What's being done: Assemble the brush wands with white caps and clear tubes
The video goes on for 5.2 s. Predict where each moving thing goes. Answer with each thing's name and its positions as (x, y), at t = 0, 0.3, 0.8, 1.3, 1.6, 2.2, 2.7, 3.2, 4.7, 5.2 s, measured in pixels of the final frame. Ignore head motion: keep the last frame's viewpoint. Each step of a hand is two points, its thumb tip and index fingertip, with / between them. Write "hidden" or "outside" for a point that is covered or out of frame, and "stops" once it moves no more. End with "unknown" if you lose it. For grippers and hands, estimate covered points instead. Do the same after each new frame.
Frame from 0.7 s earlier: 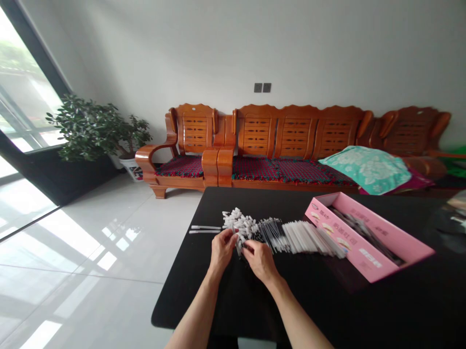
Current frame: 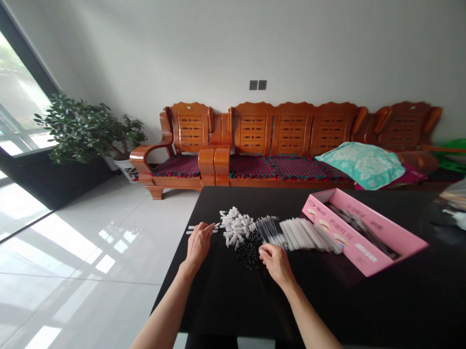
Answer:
clear tube: (264, 252) (242, 251) (251, 244) (258, 243) (252, 244) (250, 246) (247, 246) (242, 248) (201, 233) (200, 236)
left hand: (212, 230)/(217, 225) (240, 238)/(241, 236) (241, 236)/(242, 233) (240, 237)/(240, 236) (236, 233)/(237, 236) (239, 235)/(241, 239) (237, 232)/(240, 233) (234, 232)/(237, 232) (205, 235)/(207, 230) (215, 237)/(217, 232)
right hand: (262, 249)/(259, 253) (249, 253)/(245, 255) (254, 252)/(252, 255) (262, 250)/(260, 255) (261, 249)/(259, 257) (260, 250)/(261, 260) (252, 248)/(253, 260) (247, 249)/(247, 260) (267, 249)/(265, 255) (299, 234)/(301, 234)

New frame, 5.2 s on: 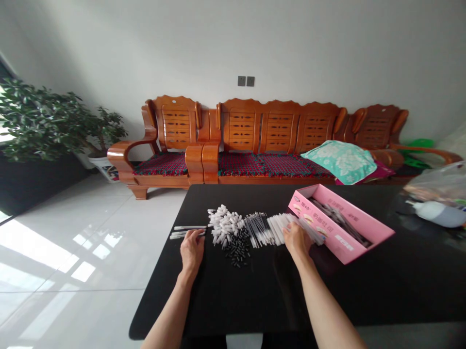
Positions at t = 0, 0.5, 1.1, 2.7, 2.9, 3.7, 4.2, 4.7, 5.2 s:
clear tube: hidden hidden hidden (266, 225) (264, 239) (266, 236) (270, 209) (270, 211) (267, 213)
thin brush wand: hidden hidden hidden hidden (246, 229) (239, 220) (246, 227) (248, 228) (248, 230)
left hand: (202, 237)/(204, 231) (207, 241)/(210, 237) (207, 240)/(211, 237) (237, 231)/(240, 231) (249, 229)/(248, 230) (236, 233)/(239, 236) (234, 243)/(237, 240) (235, 244)/(239, 241) (238, 241)/(239, 240)
right hand: (285, 229)/(287, 228) (280, 227)/(284, 227) (275, 226)/(279, 227) (266, 226)/(265, 230) (263, 231)/(263, 236) (264, 228)/(266, 233) (266, 209)/(269, 210) (267, 210)/(270, 211) (263, 213)/(266, 214)

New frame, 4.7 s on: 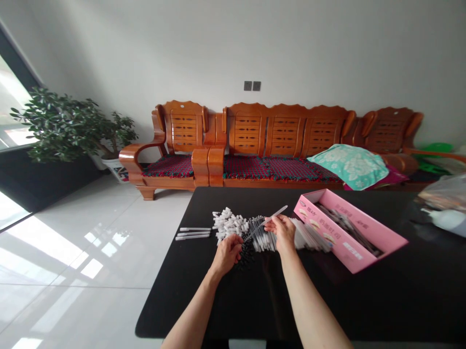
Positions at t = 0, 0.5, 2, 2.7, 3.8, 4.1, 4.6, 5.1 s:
clear tube: (275, 215) (272, 218) (262, 236) (261, 231) stops
left hand: (239, 248)/(243, 244) (242, 245)/(243, 243) (245, 244)/(249, 244) (242, 238)/(241, 236) (246, 239)/(244, 237) (242, 234)/(244, 240) stops
right hand: (272, 215)/(275, 216) (268, 217)/(271, 219) (264, 233)/(264, 233) (257, 229)/(259, 231) stops

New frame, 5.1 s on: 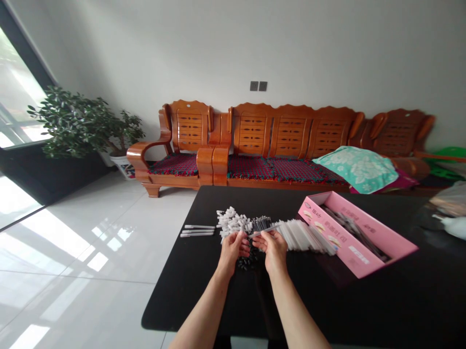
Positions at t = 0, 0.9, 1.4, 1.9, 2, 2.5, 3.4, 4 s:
clear tube: (264, 232) (262, 231) (263, 232) (261, 234) (261, 234) (270, 243) (243, 246) (239, 244)
white cap: hidden hidden hidden hidden hidden (218, 233) (221, 224) (230, 229)
left hand: (246, 232)/(248, 238) (245, 232)/(247, 241) (247, 235)/(248, 245) (249, 238)/(246, 247) (251, 240)/(246, 246) (223, 236)/(224, 237) (224, 228)/(223, 223) (231, 229)/(230, 225)
right hand: (261, 230)/(264, 232) (260, 230)/(264, 232) (259, 231)/(263, 232) (259, 231)/(263, 233) (259, 232)/(263, 234) (268, 235)/(270, 236) (245, 245)/(242, 249) (243, 246)/(240, 250)

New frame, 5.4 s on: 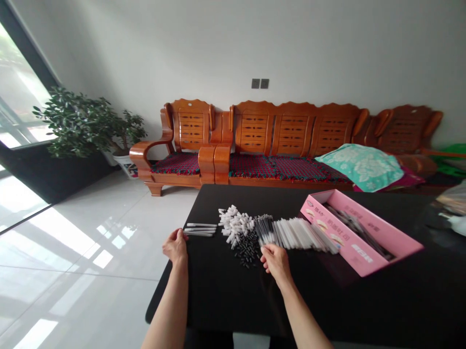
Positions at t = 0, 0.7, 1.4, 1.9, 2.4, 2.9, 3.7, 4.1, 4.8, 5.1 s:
left hand: (180, 230)/(180, 230) (184, 232)/(180, 230) (182, 235)/(180, 229) (195, 230)/(194, 225) (261, 232)/(263, 233) (263, 231)/(262, 232) (235, 230)/(233, 227) (263, 233)/(261, 234) stops
right hand: (261, 248)/(260, 251) (292, 238)/(292, 236) (290, 233)/(289, 234) (278, 242)/(279, 249) (277, 244)/(278, 252) (276, 244)/(276, 250) (275, 244)/(276, 251) (275, 244)/(276, 250) stops

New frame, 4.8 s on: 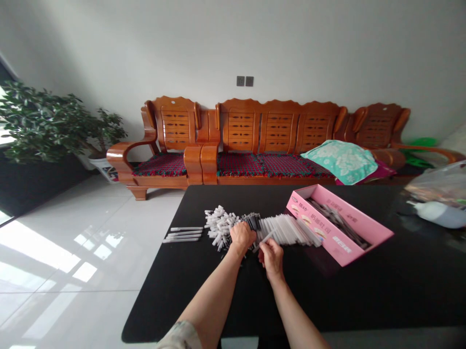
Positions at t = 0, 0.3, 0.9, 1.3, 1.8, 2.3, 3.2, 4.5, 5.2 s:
clear tube: (263, 241) (263, 241) (263, 242) (274, 221) (269, 225) (265, 231) (259, 238) (252, 238) (251, 231)
thin brush wand: hidden (252, 230) (237, 219) (240, 238) (245, 240) (247, 240) hidden hidden hidden
left hand: (250, 232)/(247, 231) (248, 232)/(247, 231) (240, 230)/(240, 235) (234, 247)/(234, 250) (235, 249)/(237, 252) (238, 247)/(239, 249) (221, 243)/(225, 242) (226, 235)/(228, 234) (234, 234)/(233, 232)
right hand: (260, 242)/(260, 246) (261, 242)/(260, 247) (261, 241)/(261, 246) (269, 222)/(269, 225) (265, 224)/(266, 229) (262, 230)/(262, 234) (260, 236)/(258, 236) (251, 237)/(250, 240) (248, 230)/(250, 232)

